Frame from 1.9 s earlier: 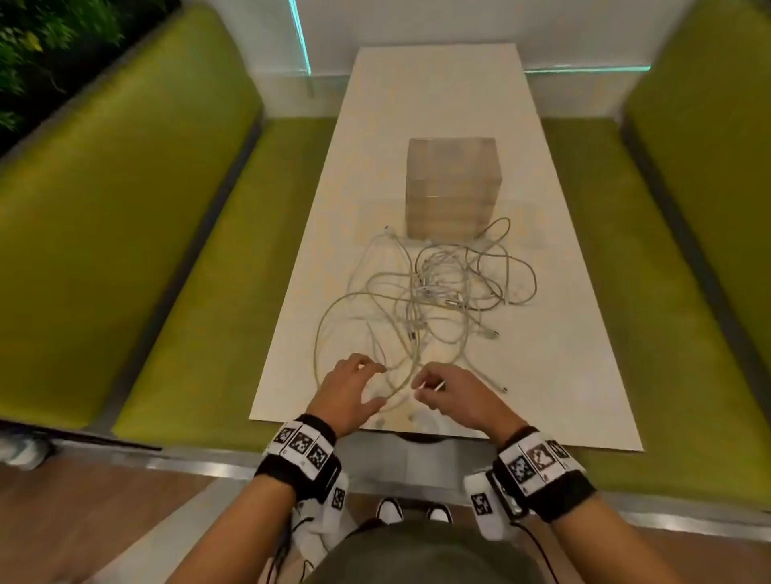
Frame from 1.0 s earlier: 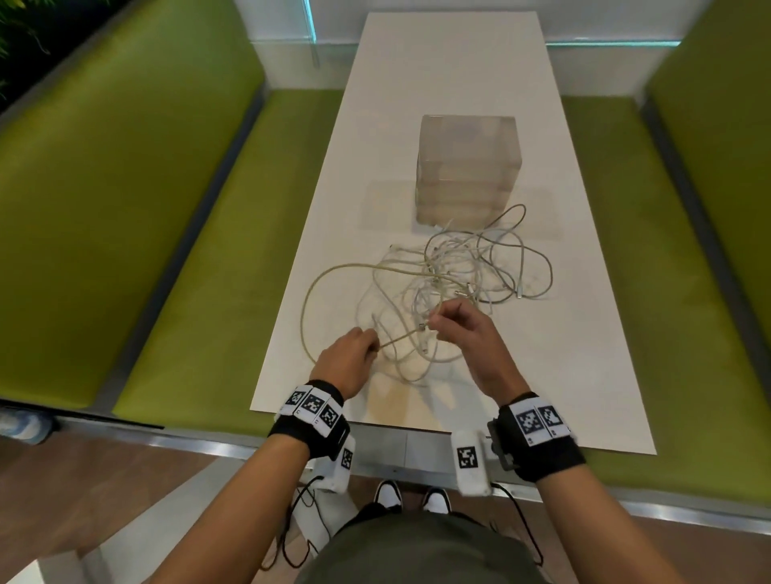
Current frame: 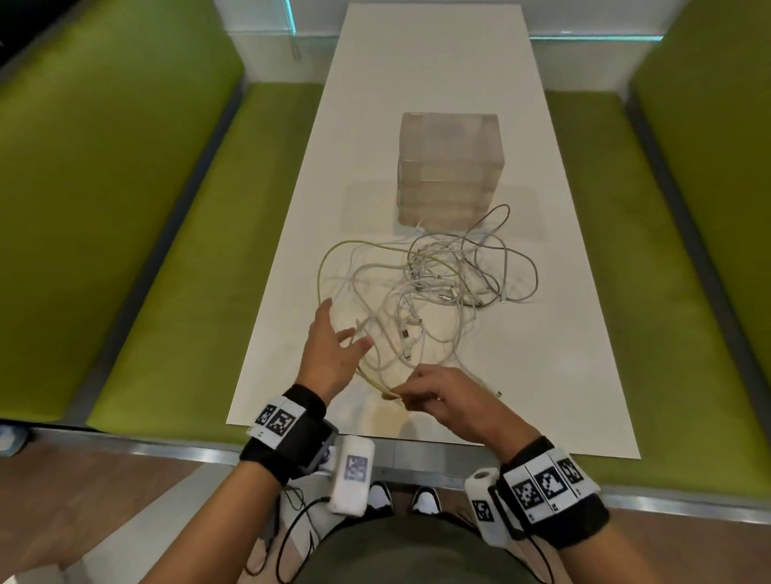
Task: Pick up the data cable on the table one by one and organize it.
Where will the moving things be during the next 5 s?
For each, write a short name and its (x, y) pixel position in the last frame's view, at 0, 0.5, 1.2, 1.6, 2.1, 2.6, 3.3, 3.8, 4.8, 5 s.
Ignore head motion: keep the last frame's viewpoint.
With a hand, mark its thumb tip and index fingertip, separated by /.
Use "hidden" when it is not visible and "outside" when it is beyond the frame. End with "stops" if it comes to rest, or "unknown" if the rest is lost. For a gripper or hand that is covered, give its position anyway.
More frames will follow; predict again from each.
yellow data cable: (337, 301) (346, 336) (347, 338) (344, 339) (329, 350) (372, 374) (376, 356) (378, 368) (385, 388) (387, 377)
left hand: (371, 335)/(333, 294) (343, 312)/(361, 314) (369, 333)/(389, 337) (376, 327)/(390, 321) (287, 285)/(311, 302) (389, 349)/(389, 345) (398, 333)/(401, 325) (385, 332)/(375, 346) (380, 369)/(378, 371) (390, 364)/(397, 337)
right hand: (412, 400)/(384, 393) (418, 438)/(406, 438) (392, 328)/(387, 337) (374, 338)/(372, 349) (431, 348)/(427, 351) (405, 356)/(407, 363) (390, 337)/(378, 340) (393, 333)/(391, 329) (387, 406)/(373, 391) (403, 389)/(397, 386)

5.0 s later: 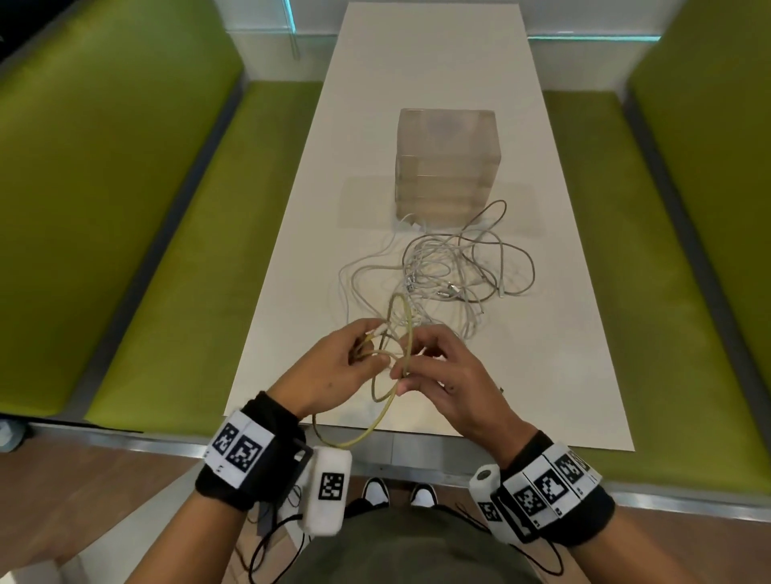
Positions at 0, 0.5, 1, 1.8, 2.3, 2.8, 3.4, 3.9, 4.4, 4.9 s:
yellow data cable: (383, 367) (366, 403) (363, 410) (351, 384) (349, 373) (393, 369) (380, 361) (285, 351) (346, 358) (308, 364)
tangle of white data cables: (434, 279) (434, 279) (434, 279) (434, 279) (433, 306) (434, 310) (425, 297) (407, 303) (416, 301) (406, 305)
left hand: (387, 354)/(393, 328) (310, 281)/(316, 274) (319, 289)/(325, 275) (338, 294)/(356, 287) (358, 306)/(373, 309) (408, 313)/(415, 306) (370, 285)/(381, 286) (258, 253)/(272, 256) (369, 265)/(377, 281) (330, 260)/(334, 280)
right hand: (399, 378)/(393, 375) (402, 459)/(392, 452) (401, 481)/(416, 470) (447, 424)/(439, 419) (509, 319)/(506, 313) (418, 317)/(420, 300) (409, 331)/(399, 293) (443, 287)/(441, 295) (397, 312)/(397, 314) (443, 279)/(427, 275)

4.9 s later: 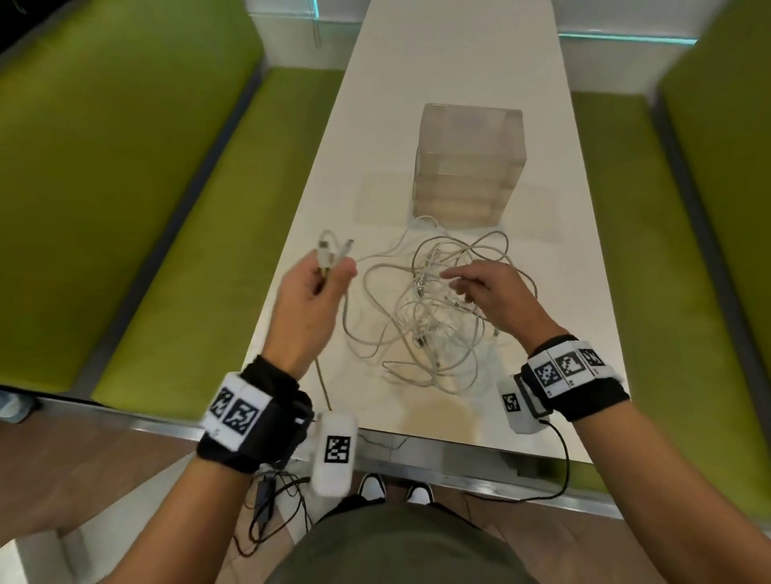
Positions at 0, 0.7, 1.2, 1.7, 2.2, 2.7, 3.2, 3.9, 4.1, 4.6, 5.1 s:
yellow data cable: (318, 364) (383, 365) (350, 339) (338, 352) (357, 384) (348, 399) (339, 380) (362, 390) (364, 400) (320, 400) (333, 395)
dark gray data cable: (476, 250) (476, 250) (476, 250) (476, 250) (476, 250) (476, 250) (476, 250) (476, 250) (476, 250) (476, 250) (481, 303)
tangle of white data cables: (424, 311) (425, 320) (422, 323) (419, 323) (429, 329) (423, 342) stops
left hand: (346, 259)/(349, 279) (423, 281)/(420, 296) (342, 242)/(343, 257) (343, 256)/(344, 275) (422, 331)/(422, 340) (411, 334)/(420, 337) (350, 294)/(365, 309) (389, 321)/(401, 336) (386, 340)/(401, 355) (344, 338)/(345, 353) (345, 320)/(360, 342)
right hand: (459, 282)/(443, 278) (424, 305)/(425, 313) (436, 295)/(448, 279) (469, 284)/(448, 273) (426, 326)/(414, 307) (422, 365)/(421, 358) (421, 471)/(409, 443) (367, 421)/(370, 424) (391, 442)/(394, 438) (415, 390)/(419, 387) (453, 358)/(455, 354)

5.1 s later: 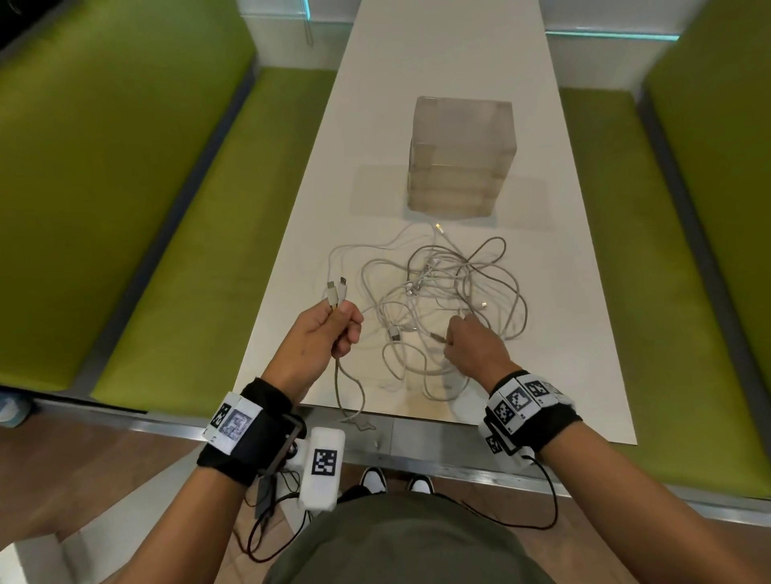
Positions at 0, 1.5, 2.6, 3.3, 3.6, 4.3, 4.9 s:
yellow data cable: (336, 373) (394, 304) (401, 313) (369, 289) (409, 307) (331, 273) (367, 307)
dark gray data cable: (476, 287) (486, 250) (483, 244) (471, 220) (489, 240) (421, 168) (461, 222)
tangle of white data cables: (419, 311) (436, 297) (447, 296) (443, 298) (449, 304) (449, 298) (449, 298)
left hand: (346, 302)/(361, 322) (388, 222)/(401, 233) (433, 221)/(437, 247) (392, 186)/(381, 215) (458, 255)/(449, 261) (320, 173)/(324, 179) (418, 238)/(406, 258)
right hand: (451, 342)/(452, 339) (443, 295)/(442, 298) (443, 268)/(441, 275) (458, 256)/(448, 256) (454, 257)/(447, 267) (484, 261)/(483, 266) (454, 241)/(445, 228)

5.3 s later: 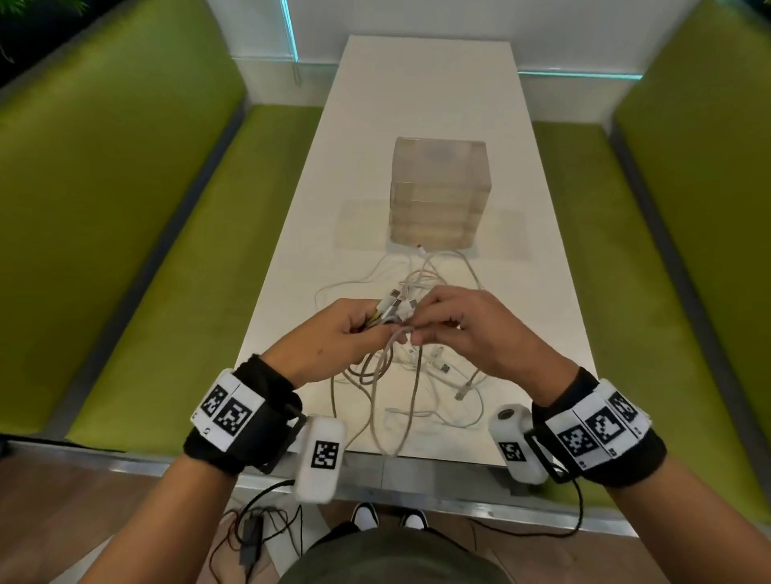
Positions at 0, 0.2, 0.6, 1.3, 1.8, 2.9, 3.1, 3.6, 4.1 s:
yellow data cable: (337, 379) (330, 395) (305, 397) (305, 427) (295, 424) (304, 408) (309, 406) (324, 396) (354, 390)
dark gray data cable: (395, 373) (389, 395) (354, 403) (360, 426) (329, 442) (337, 426) (340, 423) (346, 415) (369, 408)
tangle of white data cables: (434, 343) (434, 343) (434, 343) (434, 343) (434, 343) (434, 343) (416, 341) (406, 339) (410, 356)
left hand: (400, 325)/(385, 340) (395, 340)/(401, 345) (348, 316)/(363, 335) (362, 350)/(381, 351) (328, 324)/(358, 337) (339, 326)/(345, 344) (337, 330)/(350, 342) (348, 323)/(361, 335) (363, 324)/(391, 321)
right hand: (409, 340)/(399, 330) (403, 387)/(399, 382) (397, 457)/(397, 456) (409, 400)/(409, 329) (399, 468)/(365, 435) (418, 388)/(434, 393) (426, 395)/(433, 395) (429, 325)/(435, 334) (370, 332)/(377, 338)

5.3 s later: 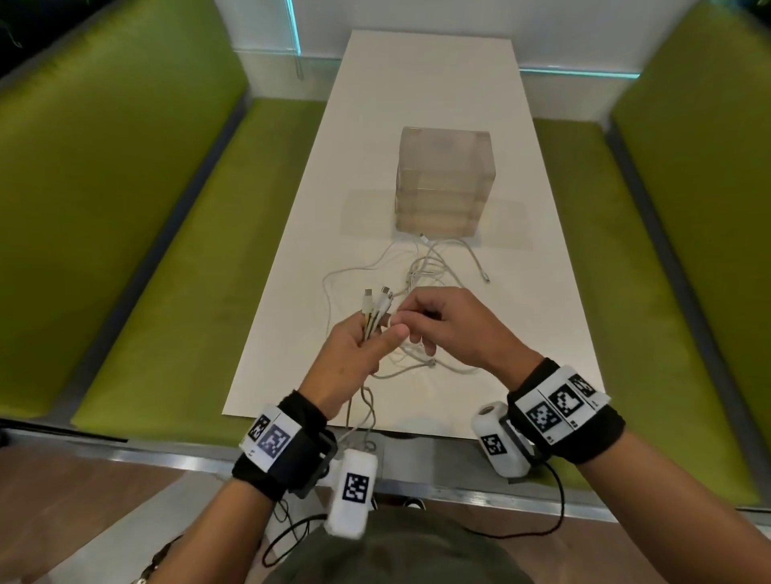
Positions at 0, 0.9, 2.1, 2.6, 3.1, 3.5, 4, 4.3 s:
yellow data cable: (358, 379) (338, 371) (302, 364) (356, 351) (319, 349) (319, 373) (323, 382) (314, 373)
dark gray data cable: (367, 395) (346, 389) (325, 375) (360, 377) (343, 360) (339, 381) (340, 391) (336, 385)
tangle of white data cables: (424, 307) (404, 314) (418, 321) (423, 314) (424, 315) (427, 319) (453, 321) (445, 340)
left hand: (404, 327)/(398, 333) (370, 306)/(375, 314) (321, 274)/(330, 293) (392, 283)/(384, 286) (346, 261)/(346, 274) (363, 302)/(352, 318) (381, 331)/(381, 335) (341, 290)/(347, 311)
right hand: (395, 316)/(398, 326) (399, 309)/(392, 315) (452, 279)/(430, 272) (390, 276)/(375, 258) (421, 294)/(422, 294) (422, 292)/(414, 279) (408, 371)/(393, 377) (407, 433)/(392, 431)

